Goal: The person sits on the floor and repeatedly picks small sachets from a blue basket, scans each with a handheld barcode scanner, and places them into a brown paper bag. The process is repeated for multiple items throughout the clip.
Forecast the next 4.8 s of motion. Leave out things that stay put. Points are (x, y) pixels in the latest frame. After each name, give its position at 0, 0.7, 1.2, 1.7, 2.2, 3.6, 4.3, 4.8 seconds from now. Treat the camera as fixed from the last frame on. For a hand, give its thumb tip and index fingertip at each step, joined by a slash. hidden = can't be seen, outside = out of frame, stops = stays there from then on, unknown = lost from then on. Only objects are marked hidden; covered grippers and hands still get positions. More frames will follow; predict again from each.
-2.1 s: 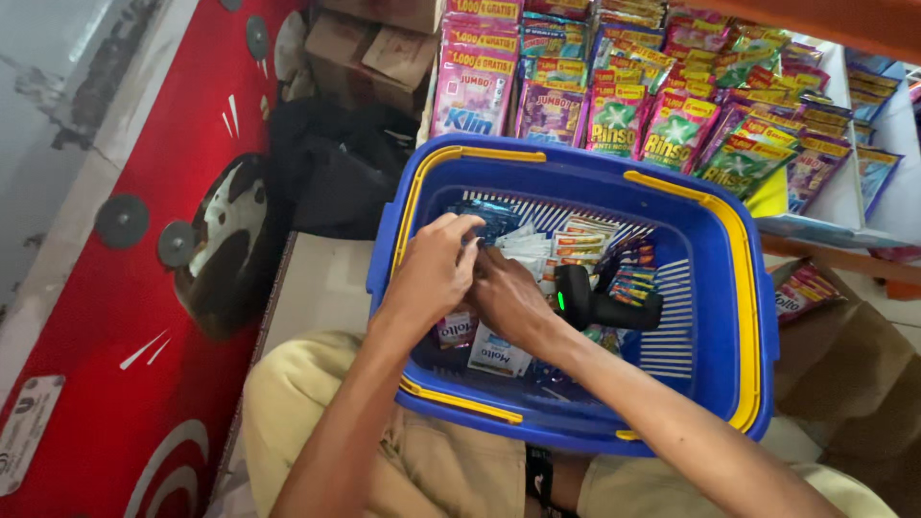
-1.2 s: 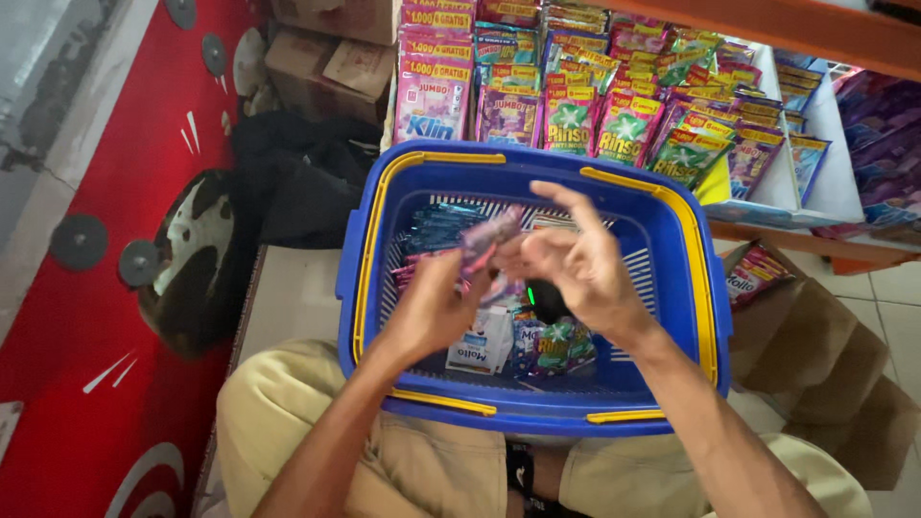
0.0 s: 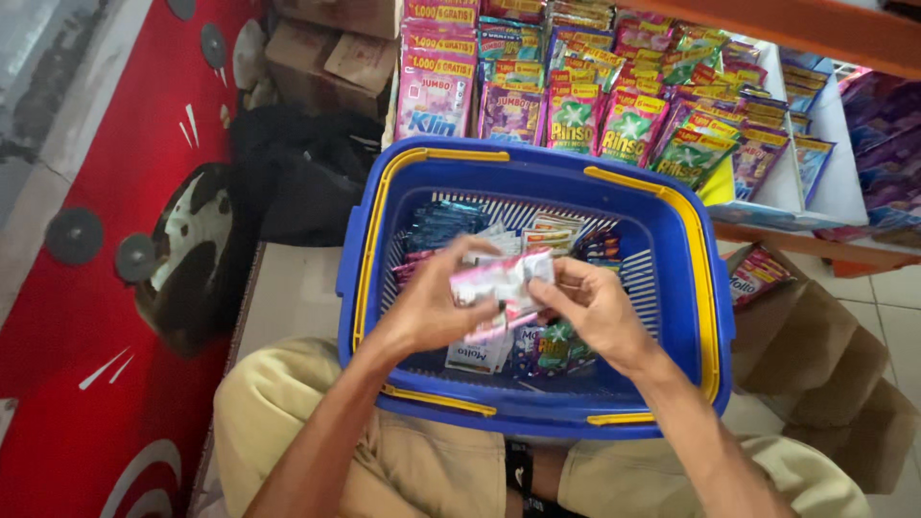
black handheld barcode scanner: (554, 294) (555, 293) (550, 284) (566, 306) (581, 323) (555, 299) stops
pink Molto sachet: (502, 288) (460, 224) (453, 220) (452, 222) (459, 224) (633, 276) (825, 286) (748, 287)
left hand: (493, 313)/(512, 268) (464, 239)/(480, 236) (456, 231)/(469, 218) (450, 237)/(466, 224) (453, 237)/(470, 221) (621, 396)/(643, 316) (583, 376)/(593, 343) (544, 377)/(552, 348)
right hand: (521, 289)/(521, 292) (562, 325)/(574, 298) (560, 327)/(562, 285) (575, 338)/(561, 344) (596, 370)/(570, 363) (615, 327)/(594, 298) (841, 294)/(840, 284) (760, 294)/(766, 279)

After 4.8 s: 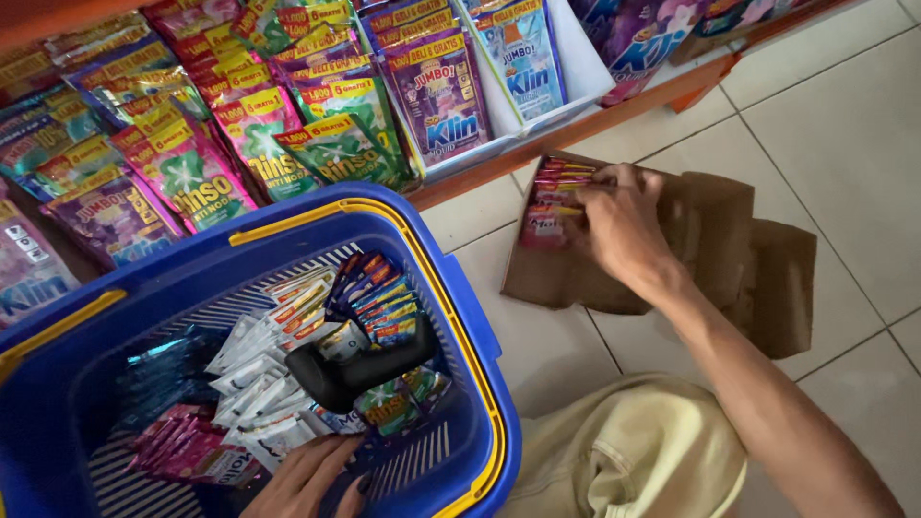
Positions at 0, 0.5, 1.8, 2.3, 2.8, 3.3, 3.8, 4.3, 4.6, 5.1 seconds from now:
black handheld barcode scanner: (353, 373) (353, 373) (353, 373) (353, 373) (353, 373) (353, 373) (353, 373) (345, 373) (383, 344) (327, 367)
pink Molto sachet: hidden hidden hidden hidden (135, 455) outside outside (25, 490) (23, 488) (38, 472)
left hand: (362, 478)/(359, 434) (362, 480)/(364, 439) (83, 502)/(92, 440) outside outside outside/(60, 444) outside/(8, 508) outside/(52, 482) outside/(44, 470) (63, 507)/(59, 451)
right hand: (564, 221)/(566, 197) (534, 267)/(566, 299) (218, 517)/(203, 487) (175, 460)/(148, 446) (148, 441)/(136, 441) outside outside/(159, 517) (291, 440)/(277, 405) (368, 419)/(347, 363) (276, 481)/(290, 428)

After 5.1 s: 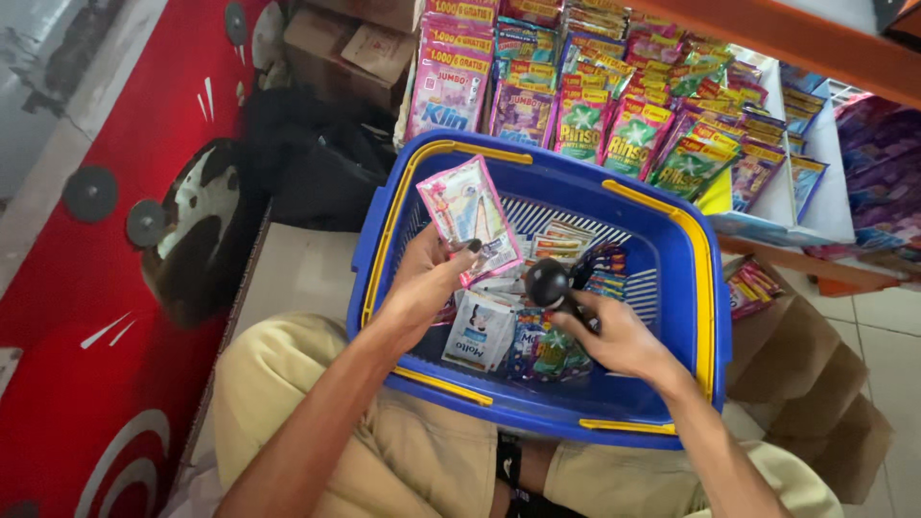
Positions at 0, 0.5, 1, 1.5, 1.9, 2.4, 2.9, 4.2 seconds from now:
black handheld barcode scanner: (555, 289) (576, 315) (585, 316) (567, 289) (546, 294) (566, 293) stops
pink Molto sachet: (471, 220) (470, 219) (471, 219) (466, 218) (470, 224) (620, 286) (827, 330) (739, 301)
left hand: (481, 248)/(474, 218) (479, 250)/(481, 219) (479, 252)/(482, 224) (489, 278)/(471, 219) (496, 272)/(480, 221) (653, 313)/(648, 277) (734, 393)/(753, 361) (579, 379)/(582, 344)
right hand: (552, 326)/(557, 304) (603, 343)/(560, 341) (620, 343)/(570, 339) (574, 319)/(599, 242) (569, 327)/(555, 261) (622, 347)/(631, 283) (856, 330)/(842, 355) (767, 299)/(770, 276)

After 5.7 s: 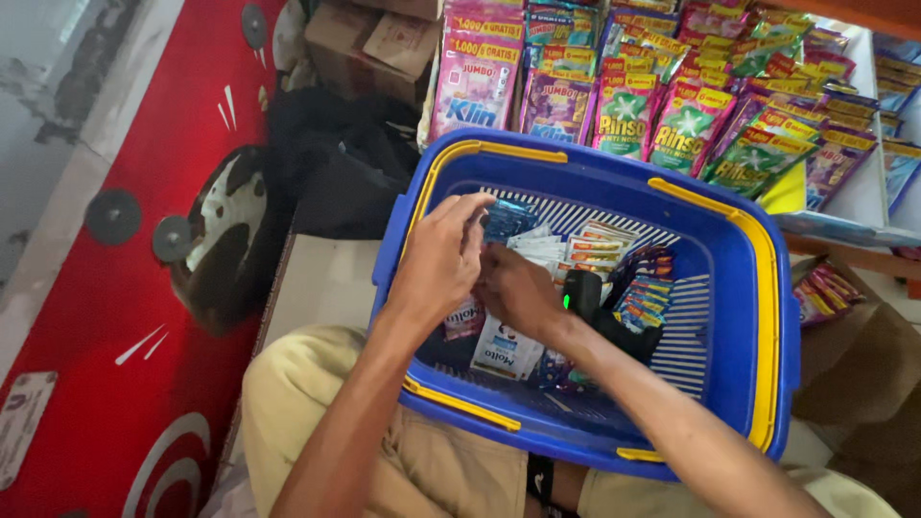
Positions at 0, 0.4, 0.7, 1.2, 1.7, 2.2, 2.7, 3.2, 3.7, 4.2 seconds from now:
black handheld barcode scanner: (597, 309) (597, 309) (597, 309) (597, 309) (587, 308) (599, 295) (618, 338) (628, 347) (608, 317) (576, 301)
pink Molto sachet: hidden (544, 242) (559, 303) (544, 275) (512, 234) (506, 228) (507, 226) (507, 229) (507, 229) (512, 236)
left hand: (474, 222)/(498, 200) (493, 209)/(500, 198) (533, 251)/(554, 267) (560, 302)/(556, 263) (524, 241)/(511, 233) (516, 253)/(479, 201) (517, 251)/(500, 206) (511, 257)/(496, 205) (512, 255)/(499, 209) (513, 260)/(496, 201)
right hand: (480, 290)/(481, 269) (547, 259)/(547, 260) (577, 351)/(581, 349) (585, 298)/(621, 257) (588, 366)/(605, 305) (595, 339)/(596, 307) (643, 377)/(607, 331) (661, 399)/(617, 359) (614, 366)/(617, 324) (596, 335)/(580, 260)

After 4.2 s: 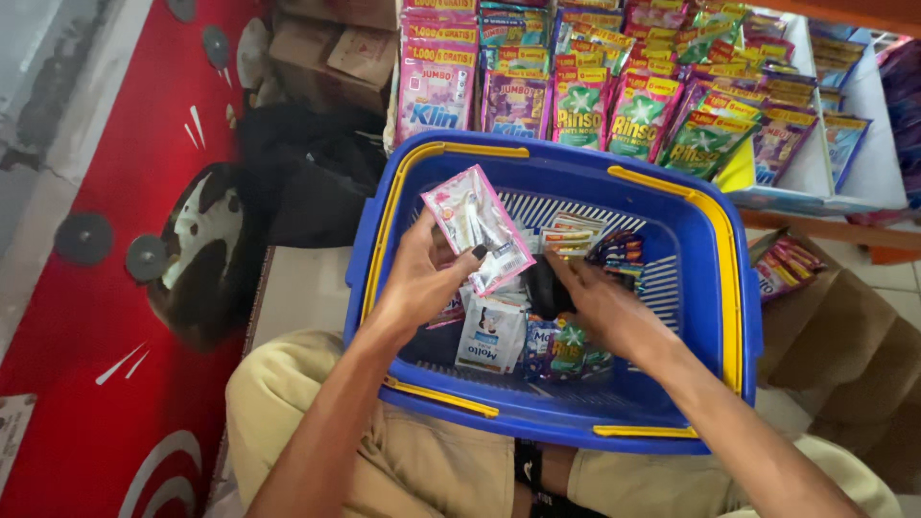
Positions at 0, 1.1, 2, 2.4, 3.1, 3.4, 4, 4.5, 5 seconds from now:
black handheld barcode scanner: (548, 289) (577, 297) (577, 297) (577, 297) (577, 297) (577, 297) hidden hidden hidden
pink Molto sachet: (478, 230) (904, 281) (786, 282) (788, 283) (769, 283) stops
pink Molto sachet: hidden hidden hidden hidden hidden hidden hidden (510, 279) (509, 259)
left hand: (480, 253)/(460, 198) (678, 371)/(692, 338) (561, 370)/(569, 337) (565, 372)/(571, 341) (482, 245)/(488, 239) (451, 221)/(473, 195) (438, 217)/(448, 183) (501, 216)/(522, 266) (502, 249)/(513, 250)
right hand: (568, 320)/(546, 248) (898, 290)/(916, 276) (799, 283)/(800, 278) (806, 291)/(805, 282) (633, 297)/(638, 280) (471, 297)/(470, 285) (461, 269)/(462, 259) (516, 310)/(529, 313) (527, 303)/(535, 267)

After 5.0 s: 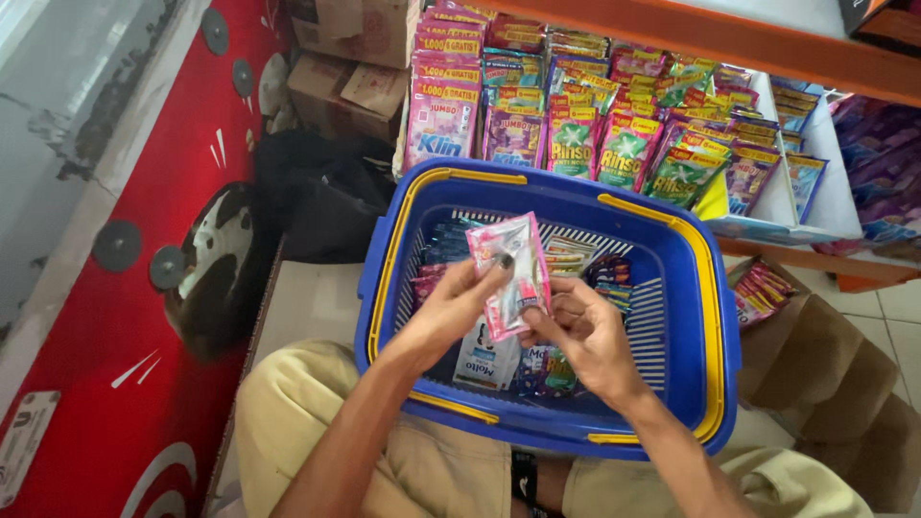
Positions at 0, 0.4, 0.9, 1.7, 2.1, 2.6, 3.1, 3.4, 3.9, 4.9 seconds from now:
black handheld barcode scanner: hidden (552, 311) (549, 299) (584, 318) (584, 322) (582, 326) (559, 302) (553, 316) stops
pink Molto sachet: (511, 275) (487, 247) (484, 246) (479, 240) (480, 240) (481, 241) (482, 241) (492, 248) (659, 308) (801, 293)
left hand: (505, 266)/(514, 267) (500, 267)/(501, 263) (489, 260)/(495, 248) (480, 250)/(497, 242) (480, 250)/(498, 244) (483, 257)/(493, 249) (486, 254)/(496, 243) (497, 260)/(502, 260) (631, 308)/(649, 288) (486, 350)/(491, 316)
right hand: (528, 315)/(535, 282) (559, 308)/(564, 302) (565, 338)/(563, 296) (616, 364)/(579, 344) (616, 368)/(579, 347) (615, 369)/(588, 386) (584, 336)/(578, 264) (579, 341)/(568, 283) (644, 330)/(635, 291) (814, 285)/(820, 281)

